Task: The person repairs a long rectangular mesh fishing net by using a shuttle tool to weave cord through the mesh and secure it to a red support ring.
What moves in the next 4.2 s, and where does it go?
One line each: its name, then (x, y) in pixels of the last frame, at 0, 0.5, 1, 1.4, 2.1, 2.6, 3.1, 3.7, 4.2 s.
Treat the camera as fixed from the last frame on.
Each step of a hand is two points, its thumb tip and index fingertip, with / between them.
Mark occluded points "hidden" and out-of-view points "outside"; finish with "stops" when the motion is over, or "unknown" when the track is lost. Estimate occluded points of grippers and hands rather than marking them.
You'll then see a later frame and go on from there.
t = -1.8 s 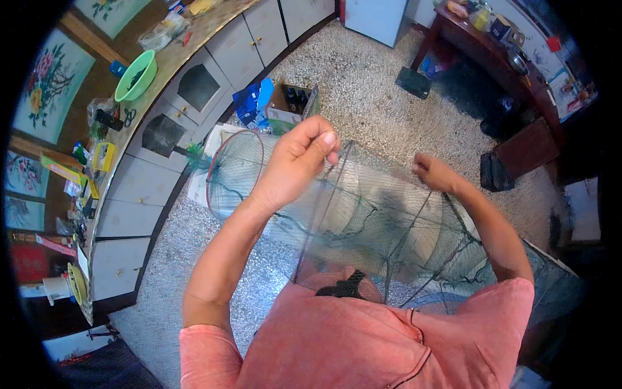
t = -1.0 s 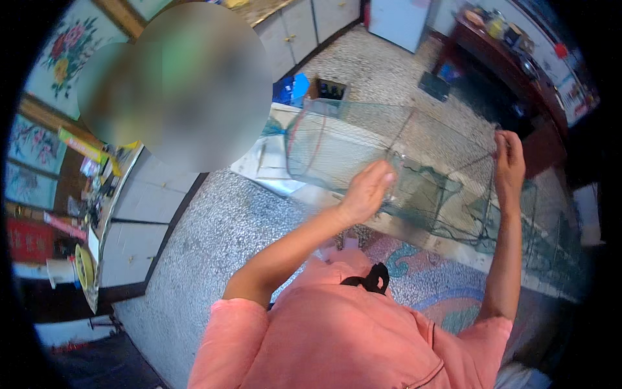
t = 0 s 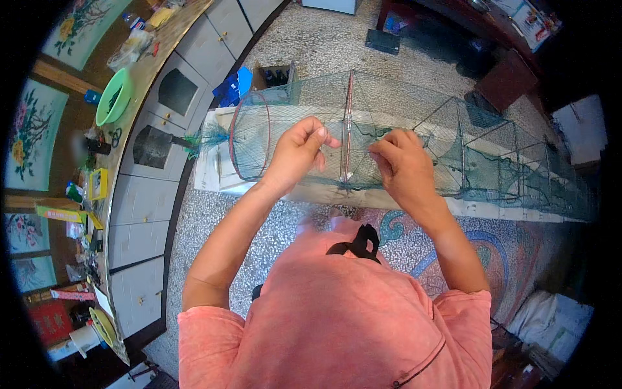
long green mesh fishing net: (428, 156) (414, 152) (411, 149) (409, 150) (405, 151) (393, 152) (419, 157) (429, 146) (412, 148)
netting shuttle with dark cord: (375, 150) (341, 152) (342, 152) (350, 149) (335, 151) (343, 94) (362, 114) (369, 122) (347, 123)
left hand: (327, 129)/(329, 139) (307, 117)/(310, 120) (327, 90)/(330, 96) (316, 96)/(320, 101) (332, 147)/(333, 147) (343, 148)/(339, 127) (347, 133)/(348, 140) (326, 104)/(330, 116) (303, 97)/(308, 103)
right hand: (383, 158)/(378, 150) (335, 158)/(339, 145) (335, 155)/(340, 146) (341, 152)/(345, 147) (339, 150)/(339, 145) (362, 39)/(346, 7) unknown

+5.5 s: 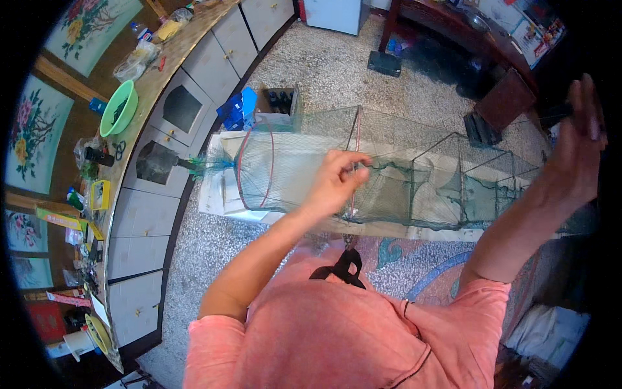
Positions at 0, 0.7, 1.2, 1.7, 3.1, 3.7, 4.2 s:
long green mesh fishing net: (413, 180) (426, 177) (420, 182) (438, 183) (411, 189) (418, 175) (385, 173)
netting shuttle with dark cord: (562, 113) (374, 142) (353, 144) (371, 147) (373, 130) (359, 134) (358, 127)
left hand: (362, 169)/(363, 159) (333, 126)/(335, 132) (320, 112)/(320, 117) (313, 144)/(316, 140) (333, 117)/(335, 125) (335, 105)/(336, 109) (341, 131)/(346, 134)
right hand: (581, 91)/(574, 72) (366, 145)/(366, 140) (343, 145)/(345, 140) (319, 150)/(325, 141) (363, 131)/(364, 126) (349, 134)/(353, 127) (349, 130)/(351, 127)

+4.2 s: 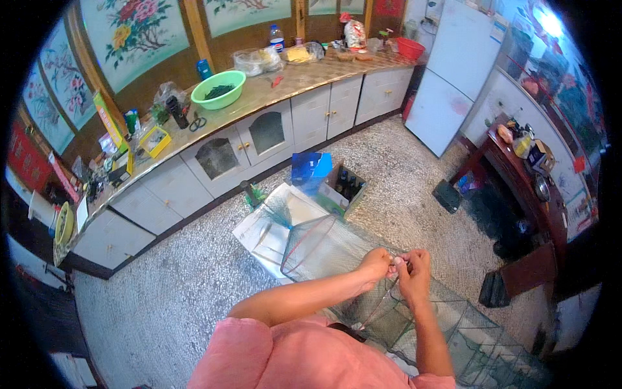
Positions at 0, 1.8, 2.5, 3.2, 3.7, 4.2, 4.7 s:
long green mesh fishing net: (403, 306) (424, 315) (426, 312) (399, 325) (392, 306) (405, 330) (406, 331)
netting shuttle with dark cord: (407, 265) (406, 256) (571, 254) (500, 265) (459, 267) (370, 331) (369, 327)
left hand: (392, 257)/(394, 260) (391, 239)/(389, 246) (418, 264)/(419, 257) (413, 287)/(407, 286) (356, 342)/(355, 339) (341, 305)/(341, 312) (349, 302)/(345, 308)
right hand: (400, 263)/(402, 261) (402, 257)/(404, 254) (599, 233)/(595, 232) (417, 281)/(417, 277) (459, 269)/(460, 274) (376, 334)/(374, 329) (366, 328)/(368, 324)

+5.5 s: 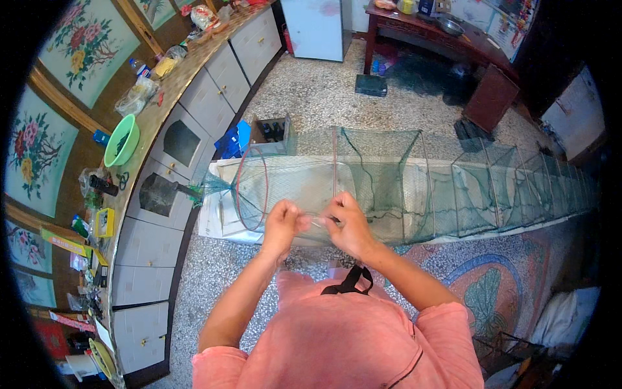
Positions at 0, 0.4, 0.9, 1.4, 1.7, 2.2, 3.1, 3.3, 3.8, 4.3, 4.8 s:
long green mesh fishing net: (403, 187) (405, 184) (393, 180) (393, 192) (385, 191) (401, 187) (385, 188) (388, 188) (389, 187) (393, 188) (404, 179)
netting shuttle with dark cord: (332, 220) (319, 226) (339, 214) (402, 176) (374, 150) (354, 186) (333, 189) (332, 188) (378, 173) (425, 158) (358, 163)
left hand: (299, 208)/(302, 211) (307, 224)/(311, 227) (306, 228)/(309, 223) (335, 227)/(331, 211) (313, 203)/(314, 208) (317, 179)/(318, 184) (306, 186)/(309, 188) (319, 193)/(322, 194) (322, 189)/(320, 177) (319, 185)/(318, 190) (319, 153)/(319, 159)
right hand: (323, 222)/(325, 217) (321, 230)/(321, 224) (308, 233)/(308, 227) (452, 129)/(423, 118) (383, 154)/(377, 144) (347, 189)/(347, 184) (323, 190)/(326, 187) (324, 190)/(325, 187) (263, 171)/(267, 168) (421, 152)/(420, 153) (358, 166)/(353, 162)

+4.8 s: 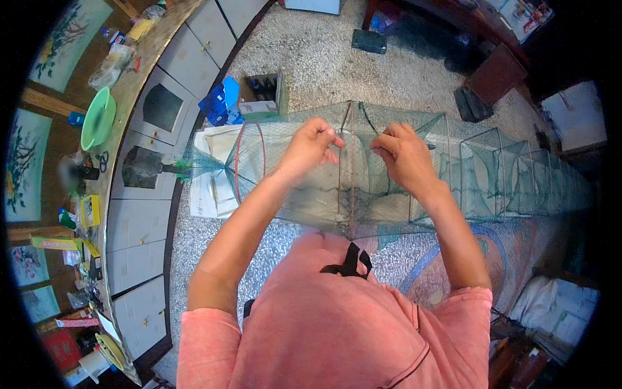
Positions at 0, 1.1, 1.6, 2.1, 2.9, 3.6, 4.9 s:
long green mesh fishing net: (428, 170) (411, 163) stops
netting shuttle with dark cord: (381, 148) (351, 151) (310, 146) (322, 141) (339, 133) (346, 133) (371, 111)
left hand: (333, 131)/(333, 137) (315, 146)/(317, 148) (328, 148)/(327, 143) (346, 144)/(347, 145) (320, 117)/(325, 124) (324, 134)/(327, 136) (324, 93)/(328, 100)
right hand: (381, 152)/(376, 147) (338, 151)/(341, 147) (299, 149)/(307, 145) unknown

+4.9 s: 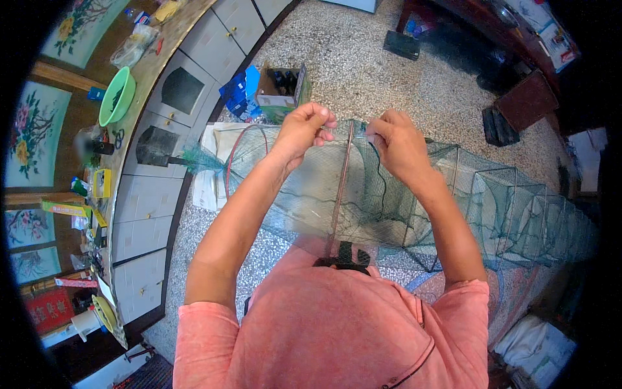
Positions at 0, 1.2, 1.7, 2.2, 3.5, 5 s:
long green mesh fishing net: (408, 199) (413, 196) (399, 204) (382, 206) (414, 189) (415, 193)
netting shuttle with dark cord: (374, 137) (346, 139) (338, 145) hidden (372, 120) (440, 108)
left hand: (326, 110)/(331, 118) (316, 127)/(317, 129) (312, 138)/(316, 141) (333, 125)/(332, 111) (333, 113)/(335, 123) (333, 101)/(338, 107)
right hand: (378, 135)/(376, 134) (339, 138)/(337, 135) (337, 149)/(337, 142) (277, 99)/(279, 101) (368, 123)/(364, 121) (443, 104)/(444, 107)

